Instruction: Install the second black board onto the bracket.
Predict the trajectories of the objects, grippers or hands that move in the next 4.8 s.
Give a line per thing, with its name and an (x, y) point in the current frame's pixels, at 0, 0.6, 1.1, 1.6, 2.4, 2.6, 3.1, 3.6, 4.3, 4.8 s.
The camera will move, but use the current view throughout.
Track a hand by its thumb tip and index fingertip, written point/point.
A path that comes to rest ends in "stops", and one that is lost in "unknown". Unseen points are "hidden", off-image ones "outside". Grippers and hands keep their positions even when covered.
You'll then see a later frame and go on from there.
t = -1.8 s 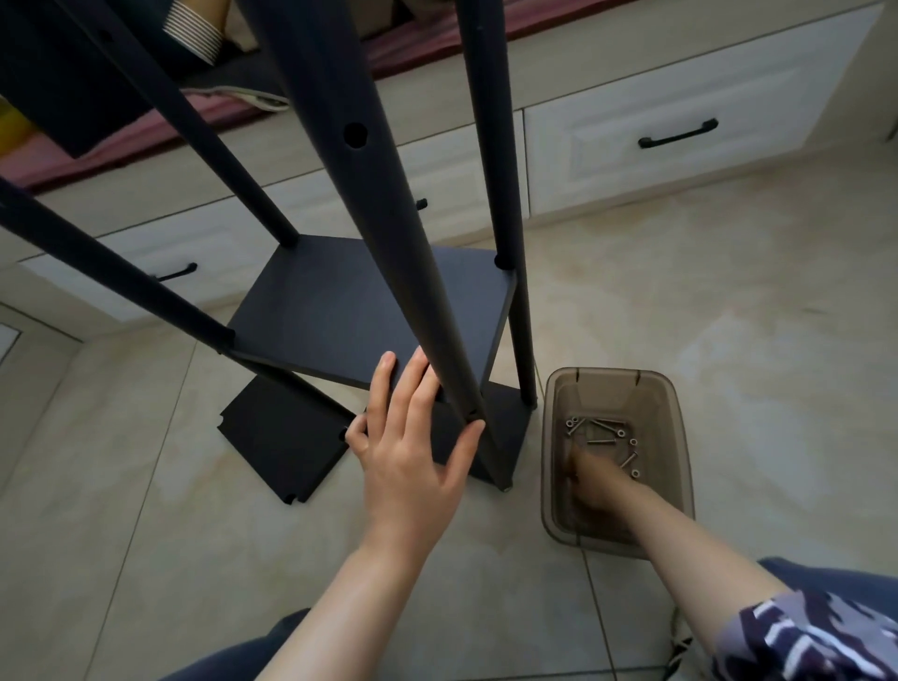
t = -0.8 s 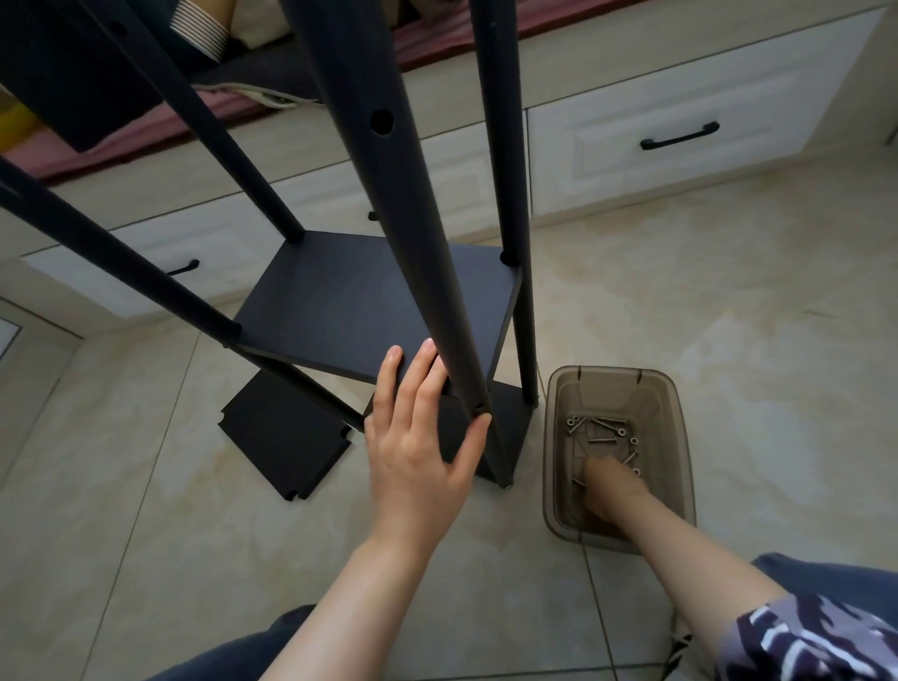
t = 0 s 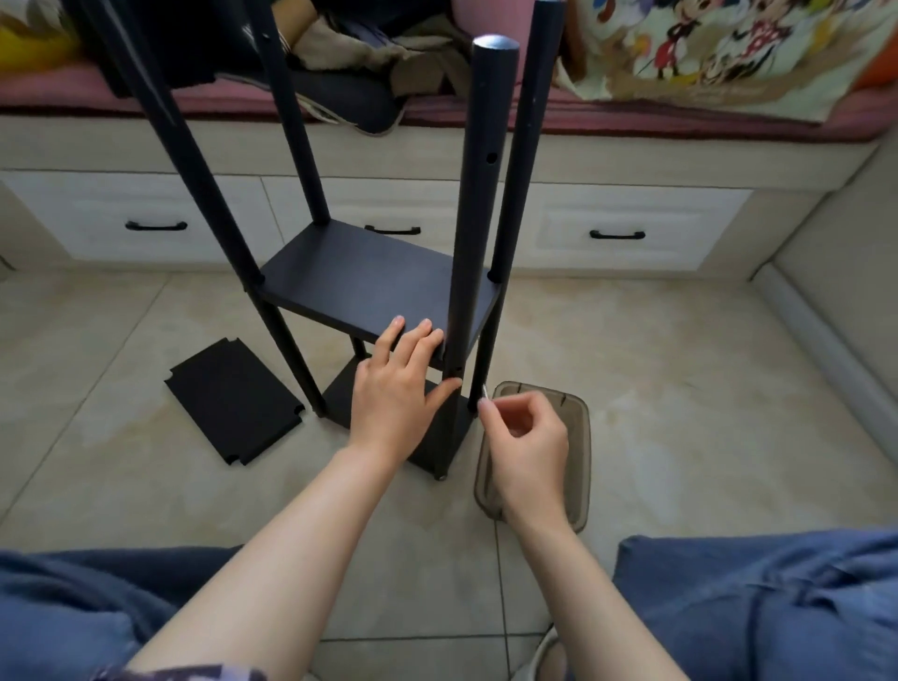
black metal shelf rack: (382, 285) (367, 289) (370, 285) (373, 284) (366, 293) (368, 297) stops
silver screw: (485, 393) (461, 383) (481, 359) (484, 321) (481, 340) (488, 340) (505, 353) (481, 395) (475, 393) (474, 389)
left hand: (454, 380)/(434, 333) (447, 373)/(433, 331) (428, 327)/(437, 340) (438, 331)/(452, 349) (445, 345)/(458, 355) (449, 350)/(462, 357) (452, 354)/(459, 357) (451, 353)/(456, 360) stops
right hand: (484, 399)/(490, 408) (460, 393)/(467, 399) (487, 373)/(489, 358) (511, 341)/(478, 327) (461, 338)/(461, 318) (470, 339)/(468, 323) (486, 347)/(493, 326) (477, 408)/(484, 392) (471, 400)/(477, 387) (470, 391)/(475, 386)

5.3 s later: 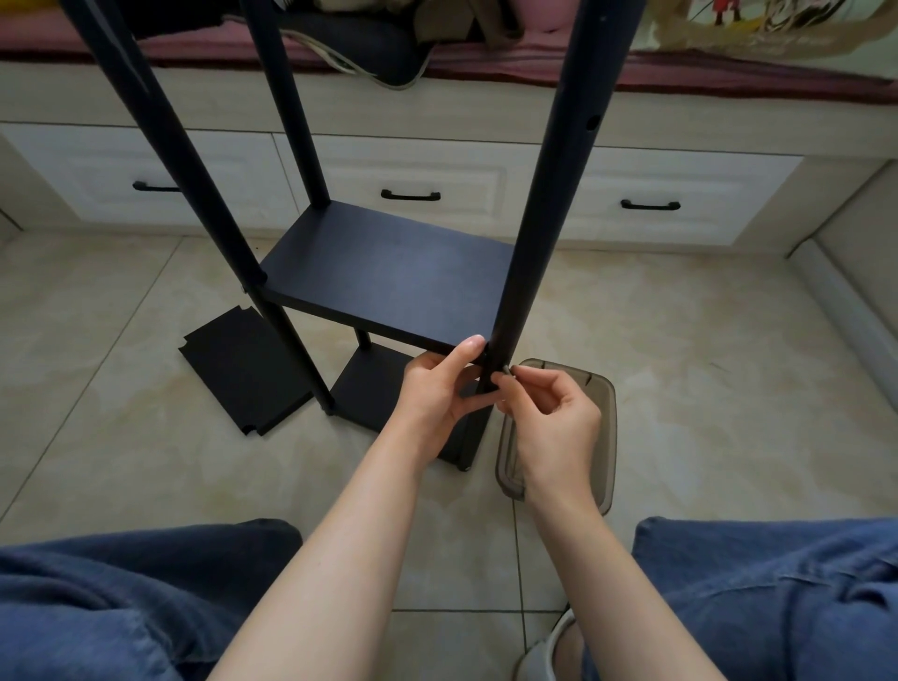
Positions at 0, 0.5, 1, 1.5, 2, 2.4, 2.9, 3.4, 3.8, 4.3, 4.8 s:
left hand: (478, 337)/(490, 346) (478, 340)/(488, 348) (476, 341)/(486, 350) (478, 339)/(485, 347) (481, 339)/(490, 346) (480, 339)/(489, 347) (478, 332)/(489, 349) (484, 342)/(495, 341) (483, 345)/(491, 346) (475, 368)/(462, 359) (510, 376)/(503, 331)
right hand: (502, 376)/(512, 370) (499, 369)/(511, 368) (503, 371)/(512, 365) (518, 368)/(514, 365) (511, 369)/(513, 330) (510, 370)/(500, 330) (509, 369)/(501, 331) (511, 369)/(506, 331) (506, 368)/(499, 327) (505, 366)/(504, 317) (505, 377)/(500, 337)

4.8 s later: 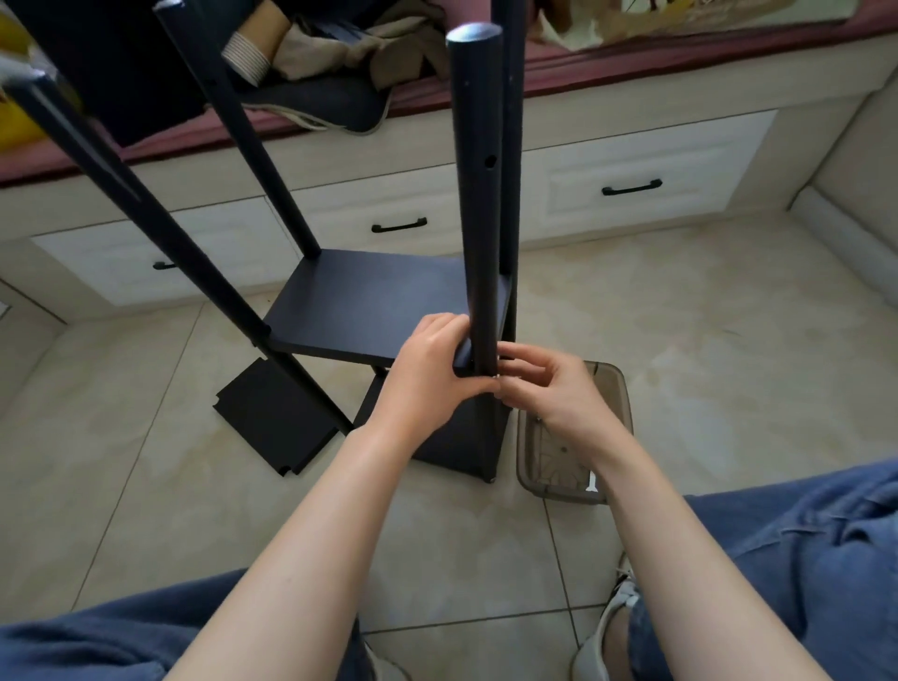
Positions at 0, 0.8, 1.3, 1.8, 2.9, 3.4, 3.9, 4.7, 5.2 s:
black metal shelf rack: (382, 303) (394, 302) (396, 302) (403, 296) (432, 296) (434, 290) (424, 291) (394, 297) (339, 276)
left hand: (500, 381)/(486, 340) (485, 372)/(473, 333) (486, 375)/(479, 336) (493, 365)/(481, 338) (498, 361)/(490, 327) (501, 361)/(495, 324) (504, 361)/(495, 327) (499, 351)/(478, 314) (435, 309)/(422, 288)
right hand: (496, 382)/(484, 346) (482, 331)/(470, 354) (516, 347)/(500, 353) (566, 448)/(559, 453) (542, 425)/(547, 413) (546, 421)/(542, 415) (549, 418)/(552, 413) (495, 343)/(475, 367) (435, 303)/(425, 325)

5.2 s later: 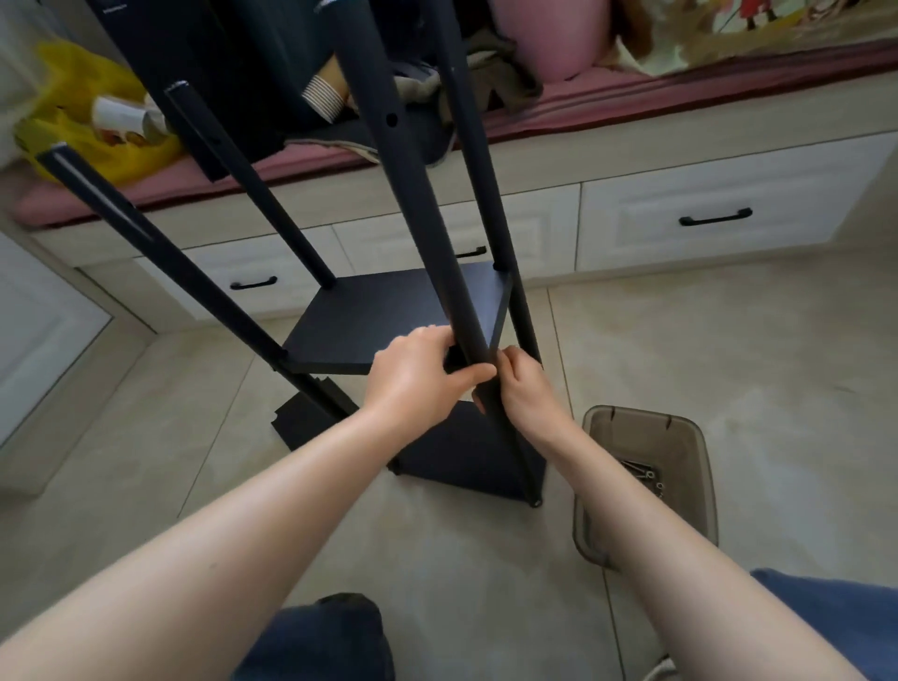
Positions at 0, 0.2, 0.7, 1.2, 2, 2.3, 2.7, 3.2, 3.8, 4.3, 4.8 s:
black metal shelf rack: (396, 317) (370, 307) (293, 327) (317, 422) (330, 467) (329, 467) (326, 474) (327, 474) (323, 464) (323, 472) (322, 478)
left hand: (492, 359)/(479, 334) (435, 333)/(426, 306) (316, 314)/(308, 318) (321, 422)/(311, 407) (331, 492)/(333, 485) (323, 486)/(326, 487) (324, 494)/(331, 518) (332, 494)/(296, 444) (322, 492)/(318, 420) (329, 508)/(322, 434) (330, 519)/(321, 446)
right hand: (492, 348)/(481, 370) (444, 319)/(441, 340) (350, 298)/(351, 325) (345, 367)/(360, 383) (347, 433)/(366, 437) (346, 429)/(367, 433) (340, 441)/(360, 442) (340, 440)/(360, 445) (306, 380)/(321, 388) (304, 393)/(316, 404) (334, 442)/(347, 441)

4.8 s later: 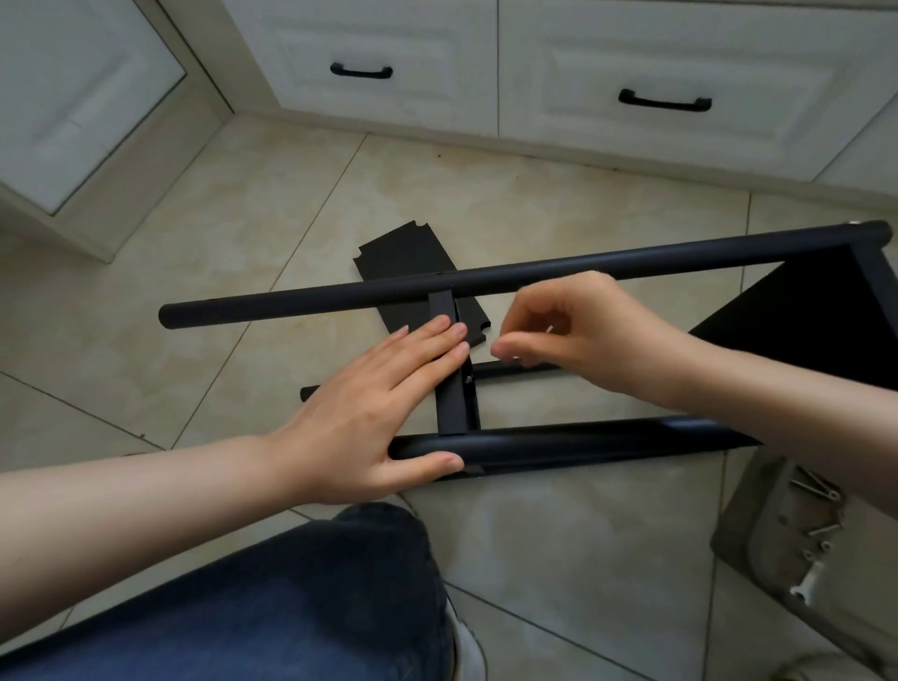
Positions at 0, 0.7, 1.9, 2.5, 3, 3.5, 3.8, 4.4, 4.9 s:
right hand: (491, 344)/(506, 347) (475, 415)/(469, 408) (456, 418)/(459, 426) (457, 428)/(465, 442) (455, 424)/(458, 441) (447, 423)/(455, 442) (452, 429)/(463, 440) stops

